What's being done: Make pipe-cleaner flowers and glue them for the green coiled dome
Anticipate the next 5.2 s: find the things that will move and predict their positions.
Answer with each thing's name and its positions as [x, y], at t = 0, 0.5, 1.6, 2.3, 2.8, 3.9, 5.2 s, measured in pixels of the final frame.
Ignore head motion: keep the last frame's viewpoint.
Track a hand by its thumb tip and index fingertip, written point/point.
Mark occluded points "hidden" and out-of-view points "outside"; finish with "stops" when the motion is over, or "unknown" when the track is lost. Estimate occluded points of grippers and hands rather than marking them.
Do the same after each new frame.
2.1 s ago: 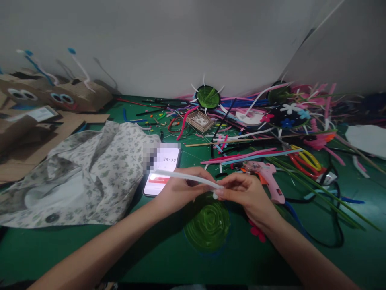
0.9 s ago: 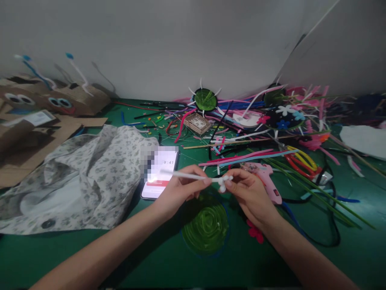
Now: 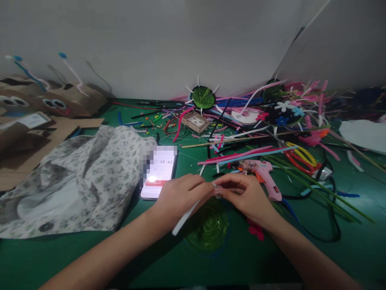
white pipe-cleaner flower: [215, 190] [215, 195] [221, 187] [210, 176] [214, 187] [219, 190] [213, 195]
left hand: [211, 193]/[211, 192] [210, 187]/[207, 189] [219, 186]/[214, 180] [209, 174]/[204, 178] [214, 186]/[212, 190] [219, 192]/[213, 189] [214, 192]/[212, 192]
right hand: [215, 188]/[213, 184] [215, 198]/[218, 190] [223, 188]/[225, 188] [212, 185]/[212, 184] [223, 194]/[214, 196] [226, 188]/[215, 186] [220, 195]/[220, 202]

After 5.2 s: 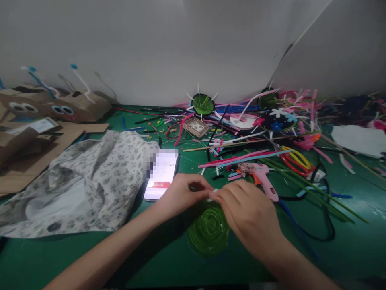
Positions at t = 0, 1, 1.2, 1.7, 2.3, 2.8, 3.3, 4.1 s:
white pipe-cleaner flower: [213, 195] [215, 195] [216, 197] [220, 195] [219, 192] [217, 182] stops
left hand: [215, 192]/[212, 192] [219, 200]/[213, 189] [217, 199]/[205, 188] [218, 200]/[205, 193] [216, 193]/[203, 189] [214, 185]/[198, 186] [213, 183]/[190, 185] [221, 190]/[214, 184]
right hand: [220, 195]/[219, 201] [217, 192]/[217, 195] [218, 188]/[219, 192] [218, 186]/[224, 187] [218, 186]/[217, 187] [220, 177]/[219, 176] [214, 175]/[216, 181] [221, 182]/[220, 174]

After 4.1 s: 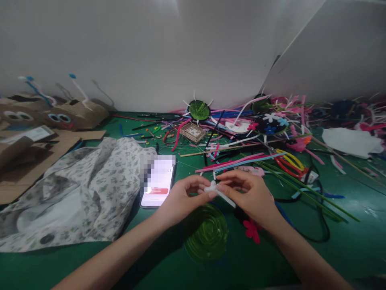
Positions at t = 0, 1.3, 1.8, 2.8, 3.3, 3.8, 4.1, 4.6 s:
white pipe-cleaner flower: [213, 188] [214, 204] [210, 203] [203, 207] [205, 190] [203, 189] [195, 193] [209, 212]
scissors with red and yellow handles: [285, 161] [285, 161] [285, 161] [285, 161] [288, 152] [265, 187] [240, 226] [234, 233]
left hand: [217, 194]/[211, 188] [217, 202]/[211, 202] [214, 202]/[204, 202] [216, 212]/[210, 199] [211, 190]/[213, 190] [210, 188]/[206, 200] [202, 191]/[196, 211] [209, 211]/[202, 234]
right hand: [217, 186]/[216, 178] [216, 208]/[215, 203] [224, 212]/[223, 219] [325, 176]/[322, 174] [291, 155]/[288, 152] unknown

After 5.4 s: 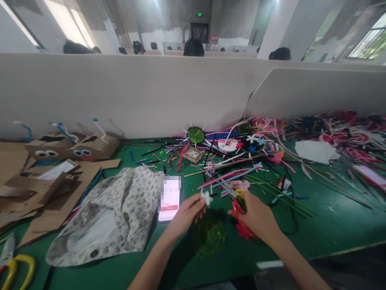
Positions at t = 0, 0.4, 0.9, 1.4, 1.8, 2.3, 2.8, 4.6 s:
white pipe-cleaner flower: [206, 198] [208, 201] [211, 205] [210, 210] [211, 213] [211, 220] [214, 226] [233, 226]
scissors with red and yellow handles: [236, 198] [243, 178] [246, 176] stops
left hand: [206, 199]/[205, 210] [207, 202]/[206, 214] [208, 206]/[207, 218] [212, 214]/[212, 217] [211, 215]/[211, 224] [212, 221]/[210, 231] [216, 227]/[212, 237] [184, 223]/[192, 222]
right hand: [232, 207]/[239, 197] [235, 185]/[235, 183] [219, 202]/[218, 207] [213, 204]/[212, 205] [212, 210]/[217, 203] [214, 218]/[220, 206] [219, 225]/[231, 220] [215, 182]/[216, 180]

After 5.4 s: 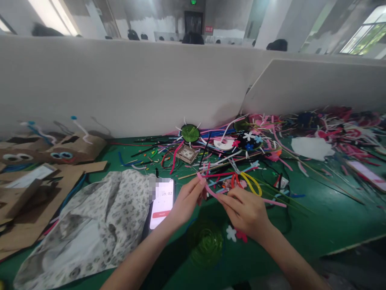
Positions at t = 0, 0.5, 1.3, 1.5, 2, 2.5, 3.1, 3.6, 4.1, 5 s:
pink pipe cleaner: [215, 195] [200, 188] [201, 195] [202, 193] [200, 194] [203, 205] [199, 189] [193, 176] [193, 180] [195, 182]
left hand: [205, 179]/[205, 194] [196, 176]/[193, 192] [198, 192]/[190, 206] [199, 187]/[191, 204] [199, 186]/[192, 197] [201, 207]/[189, 214] [200, 188]/[196, 204] [194, 177]/[196, 190] [197, 182]/[199, 195] [194, 177]/[191, 194]
right hand: [227, 201]/[217, 199] [204, 194]/[208, 194] [203, 194]/[204, 192] [203, 195]/[204, 194] [208, 194]/[206, 197] [209, 196]/[208, 201] [209, 188]/[206, 189] [203, 183]/[192, 174] [204, 187]/[198, 181] [203, 187]/[201, 187]

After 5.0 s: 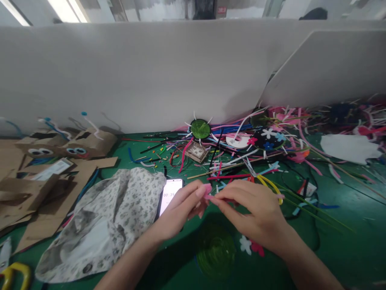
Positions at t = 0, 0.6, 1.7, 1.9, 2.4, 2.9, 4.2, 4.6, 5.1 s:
pink pipe cleaner: [208, 193] [206, 193] [200, 181] [201, 179] [203, 175] [202, 177] [194, 175] [199, 177] [221, 163]
left hand: [207, 187]/[203, 205] [210, 191]/[209, 211] [205, 179]/[205, 195] [205, 176]/[203, 192] [203, 175]/[199, 187] [206, 179]/[199, 193] [200, 173]/[201, 192] [204, 179]/[193, 194] [188, 166]/[209, 167]
right hand: [218, 200]/[215, 201] [217, 196]/[215, 199] [219, 196]/[204, 187] [215, 188]/[203, 187] [205, 181]/[205, 183] [210, 176]/[209, 181] [211, 185]/[195, 178] [209, 184]/[205, 187] [227, 168]/[221, 165]

